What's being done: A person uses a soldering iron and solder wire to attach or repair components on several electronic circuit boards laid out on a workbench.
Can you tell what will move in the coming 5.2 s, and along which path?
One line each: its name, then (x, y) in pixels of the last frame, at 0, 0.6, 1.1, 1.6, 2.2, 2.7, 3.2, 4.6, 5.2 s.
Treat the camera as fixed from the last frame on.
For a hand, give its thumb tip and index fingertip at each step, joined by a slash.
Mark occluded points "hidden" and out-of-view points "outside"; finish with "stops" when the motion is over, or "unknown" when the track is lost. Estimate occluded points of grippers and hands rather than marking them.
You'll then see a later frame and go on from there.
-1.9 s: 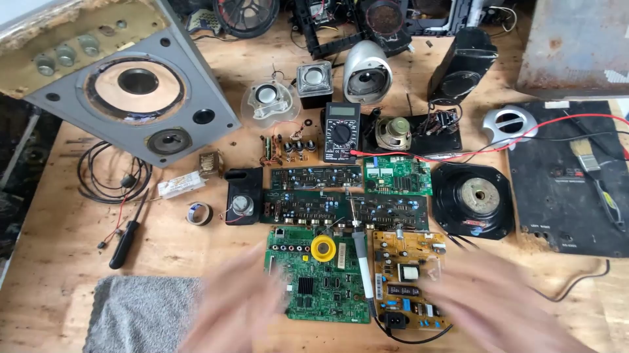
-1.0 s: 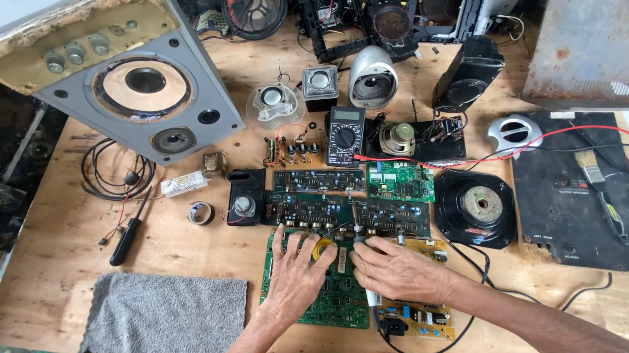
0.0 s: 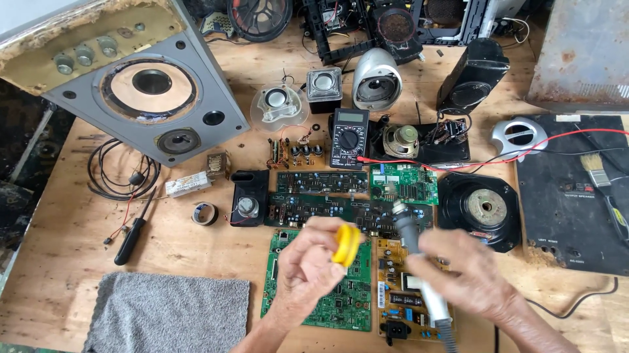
yellow spool of solder wire: (346, 245) (395, 246) (401, 210) (404, 228) (371, 241) (374, 243) (366, 237) (328, 182) (329, 201)
white and gray soldering iron: (425, 277) (413, 288) (429, 243) (445, 268) (438, 211) (447, 215) (449, 210) (465, 170) (423, 159)
left hand: (341, 266)/(342, 250) (389, 265)/(388, 253) (402, 231)/(397, 218) (401, 249)/(399, 235) (365, 253)/(371, 244) (364, 251)/(374, 246) (355, 244)/(360, 239) (330, 193)/(330, 186) (331, 213)/(328, 203)
right hand: (414, 260)/(417, 255) (414, 287)/(391, 278) (395, 347)/(401, 333) (425, 269)/(421, 249) (403, 210)/(397, 206) (409, 219)/(409, 213) (415, 210)/(415, 215) (439, 162)/(422, 176) (394, 165)/(396, 157)

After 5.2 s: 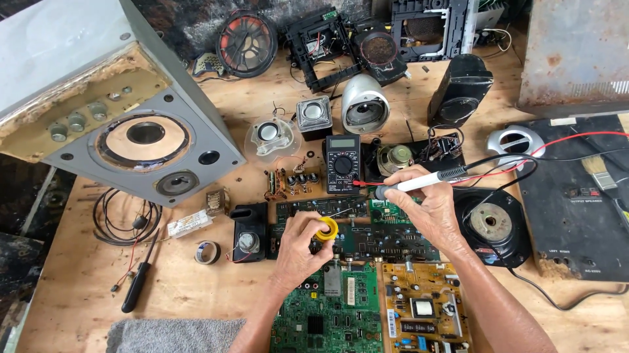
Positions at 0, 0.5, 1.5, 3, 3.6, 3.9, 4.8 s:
white and gray soldering iron: (413, 183) (402, 188) stops
right hand: (386, 190)/(387, 182) (380, 192)/(381, 185) (376, 197)/(380, 194) (377, 194)/(377, 188) stops

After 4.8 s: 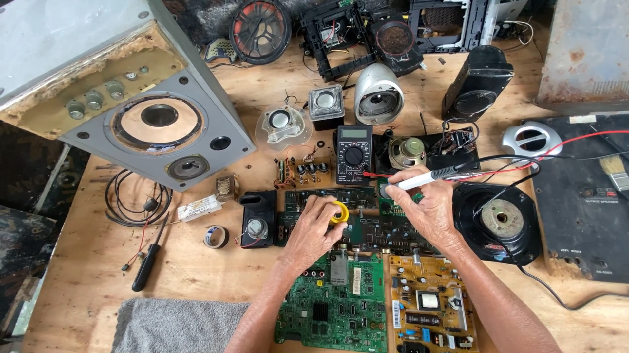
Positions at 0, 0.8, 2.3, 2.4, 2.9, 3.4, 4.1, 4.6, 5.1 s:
yellow spool of solder wire: (338, 212) (335, 211) (335, 212) (334, 212) (329, 209) (317, 209) stops
white and gray soldering iron: (413, 181) (412, 182) (409, 184) (408, 184) (410, 185) (407, 189) (398, 192) stops
left hand: (344, 222)/(339, 213) (343, 221)/(336, 199) (342, 220)/(336, 200) (341, 220)/(335, 200) (335, 218)/(331, 199) (324, 218)/(321, 199) stops
right hand: (389, 186)/(391, 179) (389, 186)/(390, 180) (386, 188)/(388, 181) (387, 188)/(387, 182) (387, 188)/(388, 182) (383, 190)/(384, 183) (376, 196)/(377, 188) stops

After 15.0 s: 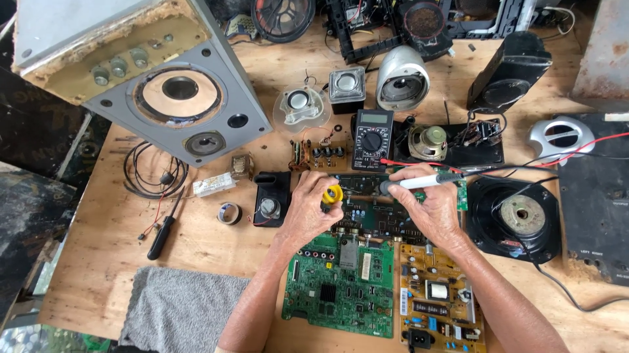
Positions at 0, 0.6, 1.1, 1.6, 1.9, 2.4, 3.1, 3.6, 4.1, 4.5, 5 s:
yellow spool of solder wire: (332, 194) (332, 197) (329, 202) (317, 221) (319, 222) (320, 221) (317, 220) (314, 222) stops
white and gray soldering iron: (416, 182) (412, 183) (425, 183) (387, 195) stops
left hand: (335, 204)/(336, 183) (334, 206)/(337, 186) (330, 212)/(334, 192) (320, 232)/(321, 211) (322, 231)/(323, 211) (324, 230)/(323, 210) (321, 230)/(321, 210) (317, 231)/(316, 211) stops
right hand: (395, 182)/(392, 176) (391, 185)/(390, 177) (396, 187)/(395, 177) (366, 202)/(364, 195) stops

